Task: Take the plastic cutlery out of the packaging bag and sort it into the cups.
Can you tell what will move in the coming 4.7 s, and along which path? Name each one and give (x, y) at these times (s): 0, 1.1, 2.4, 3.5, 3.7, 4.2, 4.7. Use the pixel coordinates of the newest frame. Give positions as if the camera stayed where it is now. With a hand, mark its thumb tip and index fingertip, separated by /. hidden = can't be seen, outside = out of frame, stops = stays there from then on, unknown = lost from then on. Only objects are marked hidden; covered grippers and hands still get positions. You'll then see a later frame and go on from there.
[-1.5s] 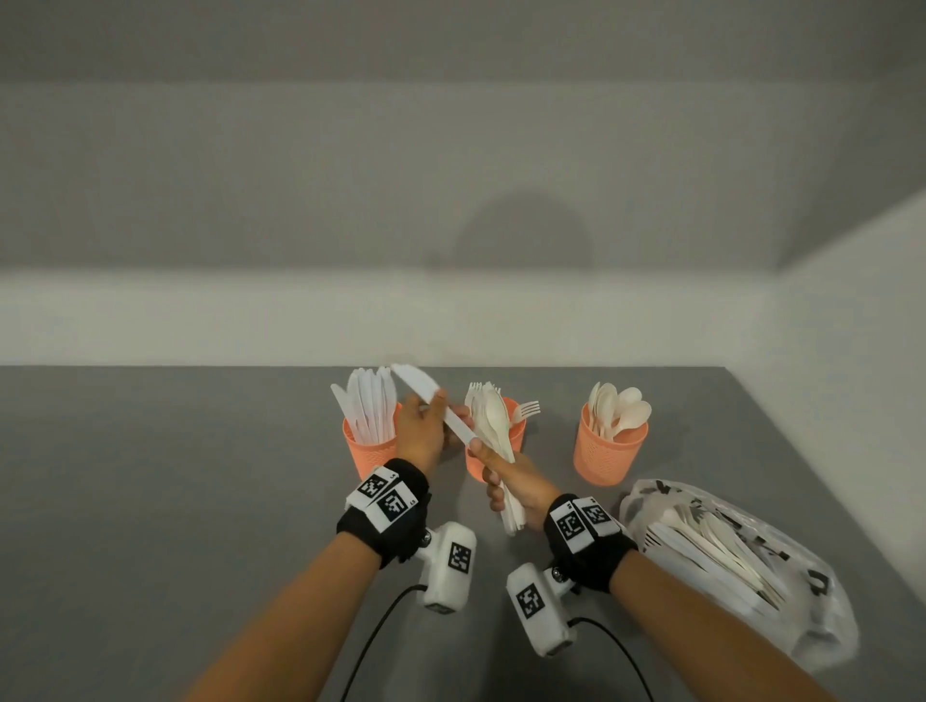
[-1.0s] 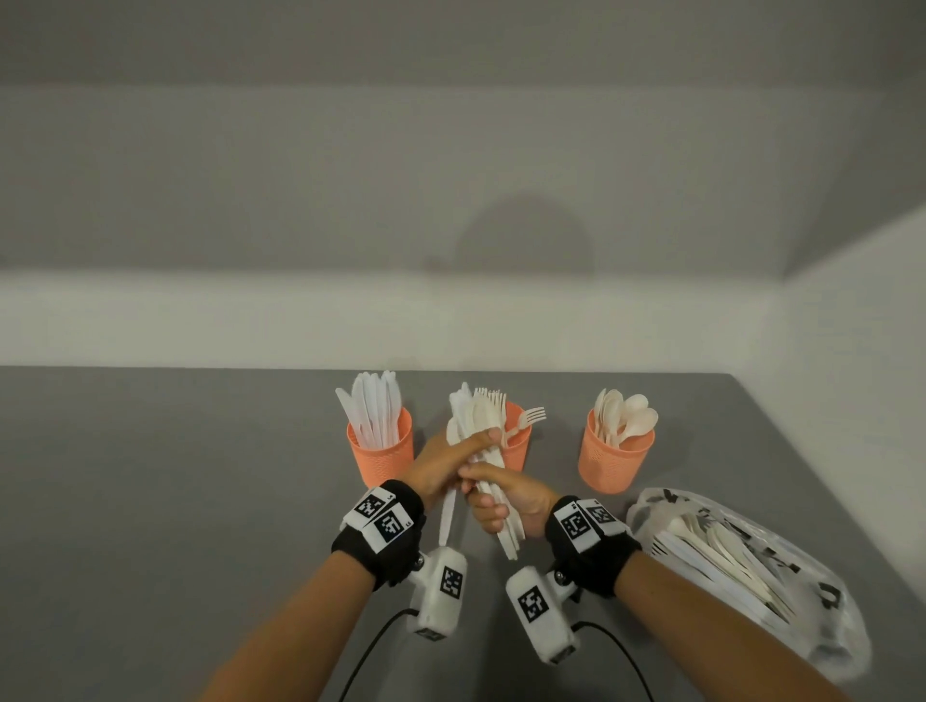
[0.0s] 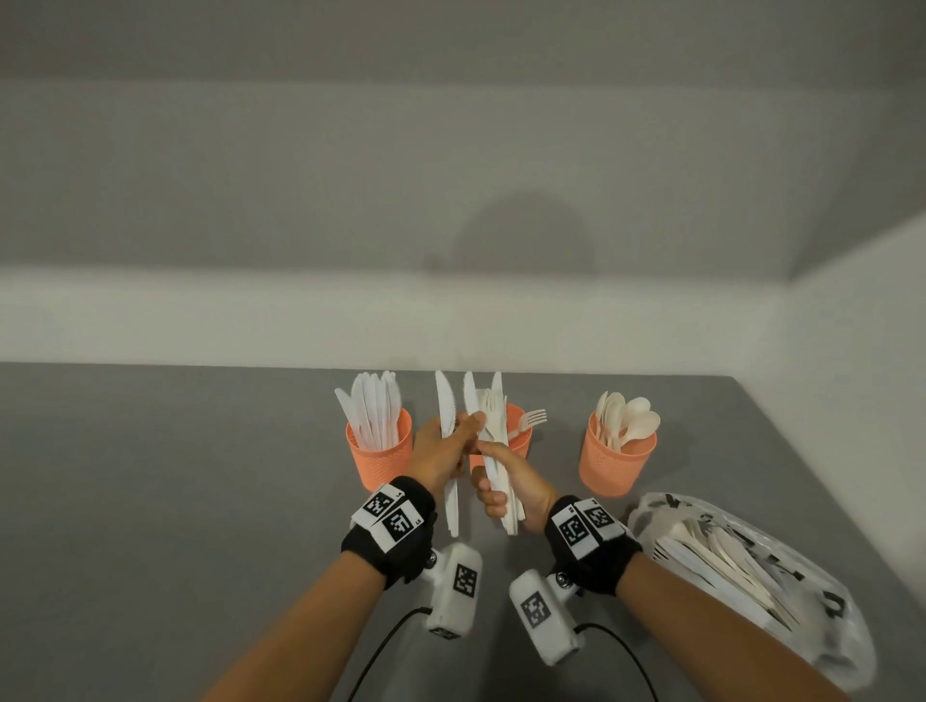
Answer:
bunch of white plastic cutlery: (498, 452) (506, 457) (488, 454) (474, 413) (474, 413) (480, 423) (510, 434)
bunch of white plastic knives: (449, 449) (453, 443) (426, 437) (387, 401) (386, 398) hidden hidden
left hand: (479, 412)/(479, 426) (451, 418)/(469, 435) (418, 393)/(443, 420) (394, 377)/(383, 391) (398, 381)/(395, 402) (467, 398)/(474, 409) (472, 399)/(493, 419)
right hand: (473, 438)/(460, 454) (475, 450)/(462, 463) (476, 436)/(467, 454) (464, 410)/(465, 425) (463, 412)/(460, 418) (480, 415)/(468, 425) (510, 421)/(491, 424)

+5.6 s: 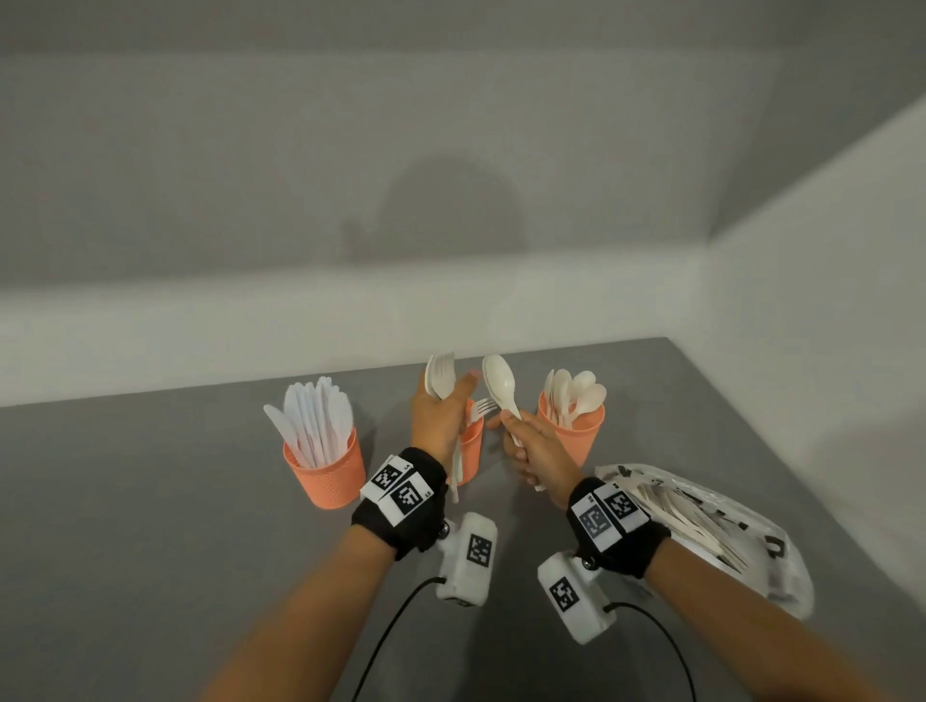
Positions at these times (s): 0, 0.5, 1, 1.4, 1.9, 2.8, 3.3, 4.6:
printed plastic packaging bag: (712, 536) (712, 536) (712, 536) (712, 536) (712, 536) (689, 554) (717, 549) (698, 553)
bunch of white plastic cutlery: (511, 412) (544, 417) (606, 365) (587, 392) hidden hidden hidden hidden
bunch of white plastic forks: (447, 417) (498, 413) (445, 365) (462, 394) hidden hidden hidden hidden
left hand: (475, 372)/(467, 379) (518, 366)/(520, 411) (451, 309)/(456, 349) (482, 355)/(480, 379) (483, 404)/(485, 399) (610, 485)/(617, 480) (621, 503)/(634, 473) (605, 493)/(616, 465)
right hand: (505, 407)/(488, 427) (530, 403)/(520, 410) (612, 357)/(608, 350) (586, 383)/(584, 374) (564, 392)/(566, 367) (643, 506)/(647, 520) (647, 544)/(663, 481) (629, 535)/(642, 484)

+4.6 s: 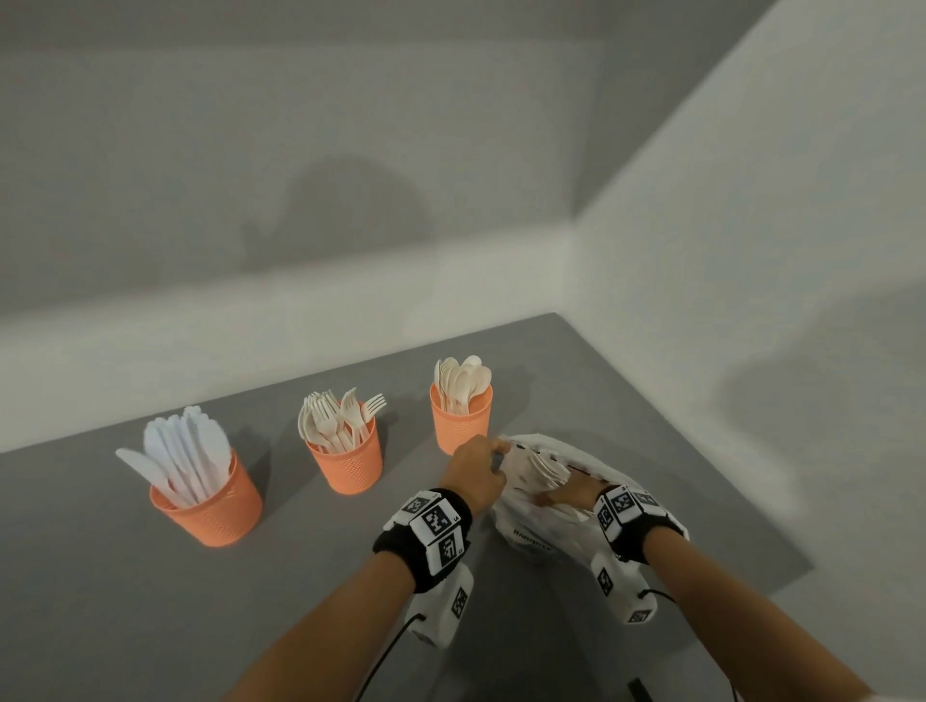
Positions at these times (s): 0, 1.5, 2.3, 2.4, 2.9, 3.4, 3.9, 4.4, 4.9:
bunch of white plastic cutlery: (543, 472) (416, 416) (314, 458) (312, 464) (343, 443) (326, 446) (328, 470) (315, 463) (327, 454)
bunch of white plastic knives: hidden hidden hidden hidden hidden (297, 430) (253, 433) (146, 430) (186, 446)
left hand: (494, 469)/(504, 440) (387, 446)/(422, 464) (335, 479)/(326, 503) (336, 487)/(328, 514) (296, 437)/(281, 435) (292, 422)/(291, 424) (200, 383)/(226, 385) (138, 399)/(115, 379) (189, 426)/(192, 414)
right hand: (527, 502)/(537, 453) (384, 397)/(387, 403) (272, 468)/(276, 475) (272, 475)/(269, 495) (313, 450)/(321, 440) (320, 478)/(320, 440) (302, 439)/(300, 473) (288, 454)/(277, 470) (308, 435)/(291, 459)

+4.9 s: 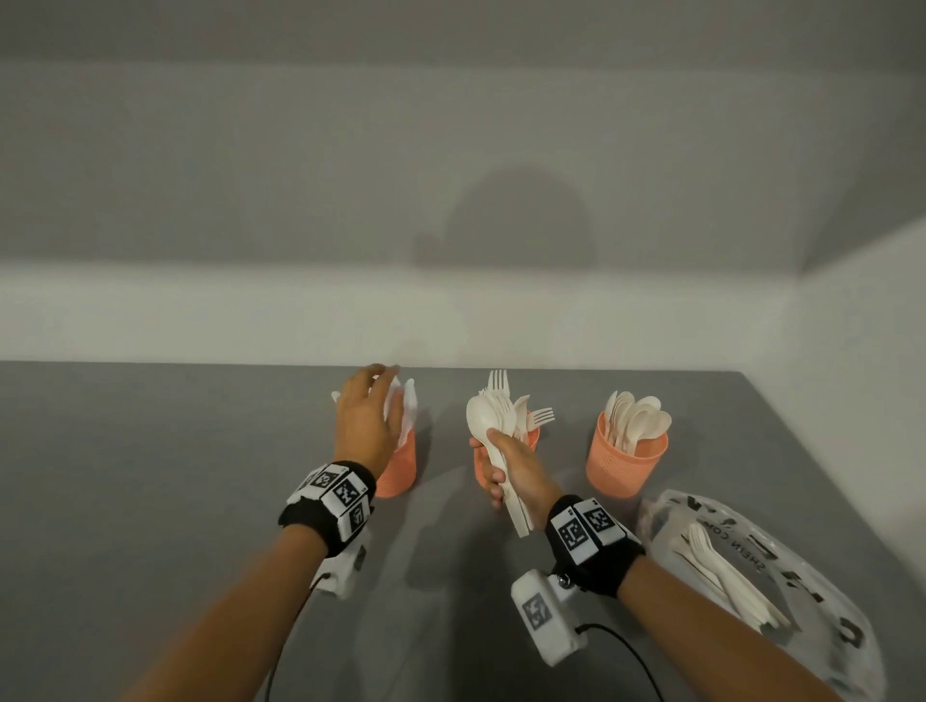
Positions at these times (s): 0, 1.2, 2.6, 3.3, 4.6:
bunch of white plastic cutlery: (501, 452) (535, 472) (563, 490) (556, 480) (507, 415)
bunch of white plastic spoons: hidden hidden (436, 386) (517, 415) (646, 427)
left hand: (399, 389)/(399, 379) (531, 434)/(522, 424) (418, 320)/(432, 346) (522, 377)/(541, 398) (529, 410)/(529, 408)
right hand: (488, 428)/(469, 445) (506, 460)/(493, 481) (545, 463)/(525, 496) (542, 460)/(516, 489) (657, 435)/(634, 413)

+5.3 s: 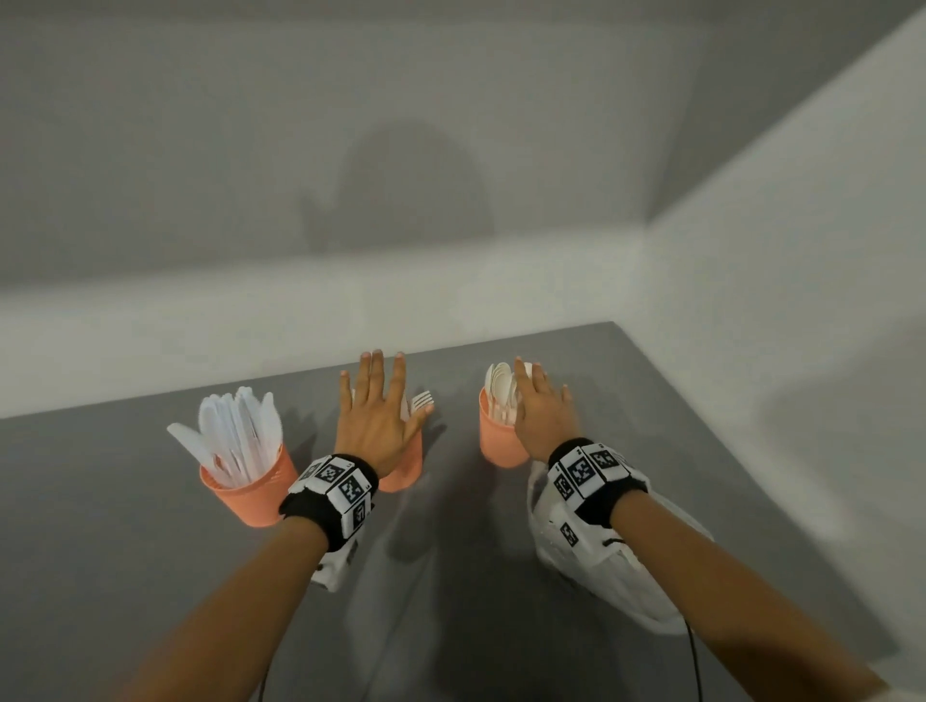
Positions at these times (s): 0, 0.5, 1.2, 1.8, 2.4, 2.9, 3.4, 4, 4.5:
printed plastic packaging bag: (615, 557) (614, 568) (634, 558) (631, 546) (623, 547) (624, 552) (608, 584) stops
bunch of white plastic cutlery: hidden hidden (574, 501) (582, 492) (589, 490) (598, 469) (534, 431) (387, 462) (400, 470)
left hand: (434, 402)/(400, 355) (552, 463)/(545, 465) (533, 514)/(559, 477) (539, 489)/(555, 457) (545, 480)/(549, 447) (544, 485)/(558, 449) (483, 432)/(512, 453) (395, 465)/(401, 508) (372, 447)/(364, 466)
right hand: (523, 402)/(520, 358) (558, 451)/(550, 470) (572, 536)/(580, 482) (570, 514)/(572, 478) (588, 509)/(584, 471) (573, 477)/(573, 459) (503, 388)/(516, 413) (358, 455)/(359, 471) (367, 472)/(378, 485)

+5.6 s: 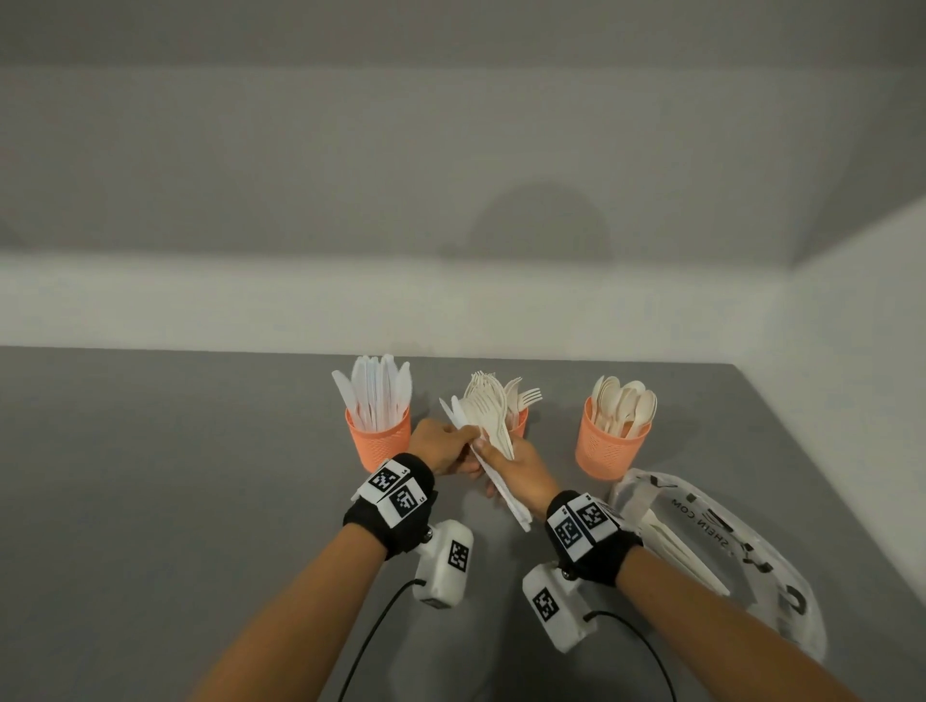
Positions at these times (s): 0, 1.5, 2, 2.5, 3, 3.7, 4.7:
bunch of white plastic cutlery: (495, 447) (501, 420) (468, 440) (509, 444) (503, 440) (543, 441) (538, 434)
bunch of white plastic knives: (463, 430) (382, 382) hidden hidden hidden hidden hidden
bunch of white plastic forks: hidden hidden hidden hidden hidden (451, 409) (482, 426)
left hand: (477, 433)/(476, 447) (402, 387)/(394, 356) (473, 397)/(474, 408) (489, 394)/(508, 409) (499, 395)/(509, 403) (479, 377)/(473, 393) (494, 402)/(511, 408)
right hand: (475, 436)/(475, 432) (473, 410)/(486, 424) (448, 444)/(448, 444) (489, 422)/(500, 466) (493, 415)/(480, 444) (521, 418)/(497, 430) (530, 410)/(508, 435)

